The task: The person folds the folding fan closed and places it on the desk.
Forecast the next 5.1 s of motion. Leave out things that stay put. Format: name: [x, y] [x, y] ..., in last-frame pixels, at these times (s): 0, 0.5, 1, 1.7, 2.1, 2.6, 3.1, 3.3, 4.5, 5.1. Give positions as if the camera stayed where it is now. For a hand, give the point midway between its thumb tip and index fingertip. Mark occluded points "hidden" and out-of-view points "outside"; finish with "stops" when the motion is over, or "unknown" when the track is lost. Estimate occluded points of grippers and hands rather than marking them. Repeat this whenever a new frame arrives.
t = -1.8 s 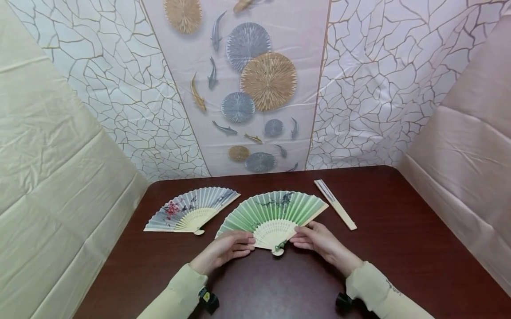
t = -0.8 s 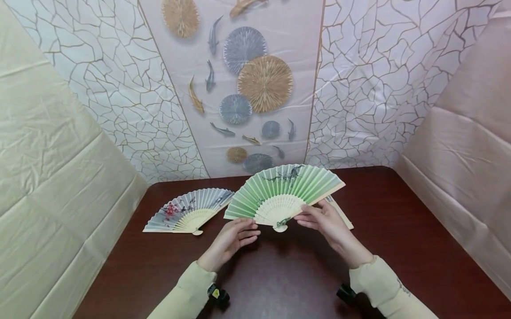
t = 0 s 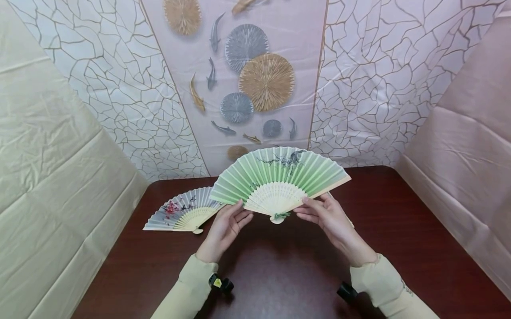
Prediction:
green folding fan: [279, 180] [276, 159] [275, 142] [272, 139] [272, 143] [273, 144] [272, 149] [272, 151] [271, 160] [270, 165]
left hand: [247, 203] [242, 187] [237, 174] [232, 172] [233, 174] [236, 175] [237, 175] [237, 175] [242, 177] [245, 179]
right hand: [307, 195] [310, 184] [312, 173] [312, 171] [311, 173] [313, 172] [309, 174] [308, 174] [303, 177] [298, 181]

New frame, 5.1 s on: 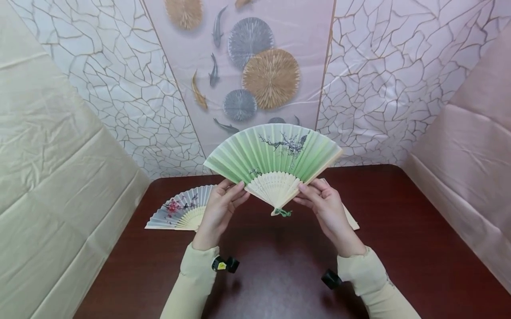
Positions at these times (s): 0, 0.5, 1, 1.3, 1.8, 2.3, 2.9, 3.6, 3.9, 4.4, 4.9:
green folding fan: [274, 165] [272, 168] [272, 171] [272, 172] [272, 176] [272, 177] [271, 182] [270, 184] [271, 184] [272, 186] [272, 188]
left hand: [249, 180] [250, 181] [252, 182] [254, 184] [256, 187] [257, 187] [261, 190] [264, 192] stops
right hand: [303, 182] [301, 185] [298, 186] [297, 187] [294, 188] [293, 189] [290, 193] [288, 194] stops

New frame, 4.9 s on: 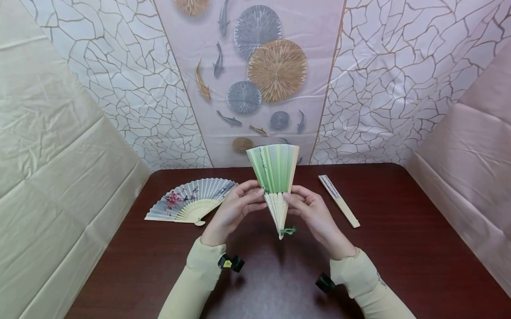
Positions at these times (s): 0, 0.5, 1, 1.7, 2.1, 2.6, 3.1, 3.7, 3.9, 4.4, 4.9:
green folding fan: [275, 183] [273, 185] [274, 185] [272, 188] [272, 189] [272, 190] [271, 194] [269, 193] [269, 193] [261, 186] [251, 185]
left hand: [270, 188] [269, 188] [269, 189] [270, 190] [272, 191] [273, 192] [274, 194] [272, 192] [271, 193] [262, 184] [244, 174]
right hand: [288, 192] [285, 194] [285, 195] [284, 194] [283, 196] [282, 196] [280, 199] [277, 200] [277, 201] [273, 208] [275, 209]

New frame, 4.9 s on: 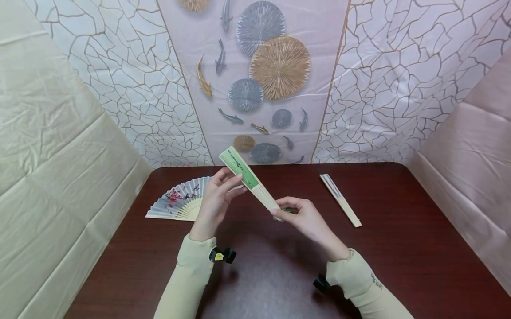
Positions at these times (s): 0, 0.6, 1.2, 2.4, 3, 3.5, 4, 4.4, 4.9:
green folding fan: [252, 183] [255, 182] [262, 180] [280, 187] [286, 193] [287, 200] [288, 204] stops
left hand: [246, 173] [233, 169] [242, 168] [263, 168] [271, 173] [270, 178] [270, 180] [271, 182] [271, 186]
right hand: [277, 208] [290, 197] [298, 191] [307, 205] [308, 210] [308, 217] [309, 222] stops

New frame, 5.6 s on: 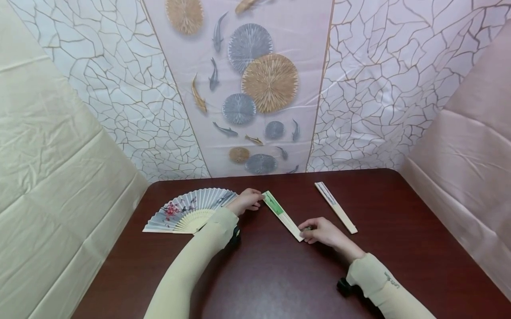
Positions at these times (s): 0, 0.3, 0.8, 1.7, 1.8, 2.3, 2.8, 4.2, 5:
left hand: [268, 195] [268, 194] [265, 193] [187, 180] [178, 184] [149, 206] [140, 216] [140, 222] [147, 221]
right hand: [304, 232] [303, 232] [305, 222] [288, 203] [285, 202] [263, 204] [257, 212] [246, 213] [238, 212]

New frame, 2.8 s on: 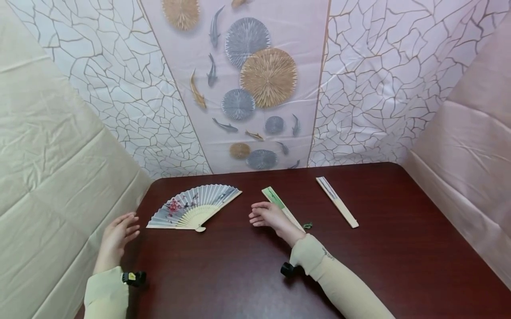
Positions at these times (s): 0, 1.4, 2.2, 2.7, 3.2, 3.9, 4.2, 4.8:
grey folding fan with red blossoms: [195, 206] [195, 206] [195, 206] [195, 206] [207, 205] [211, 201] [212, 200] [217, 185]
left hand: [143, 213] [143, 219] [150, 218] [158, 216] [170, 213] [173, 210] [172, 210] [175, 200]
right hand: [258, 208] [247, 209] [239, 208] [231, 209] [230, 211] [234, 210] [236, 210] [245, 198]

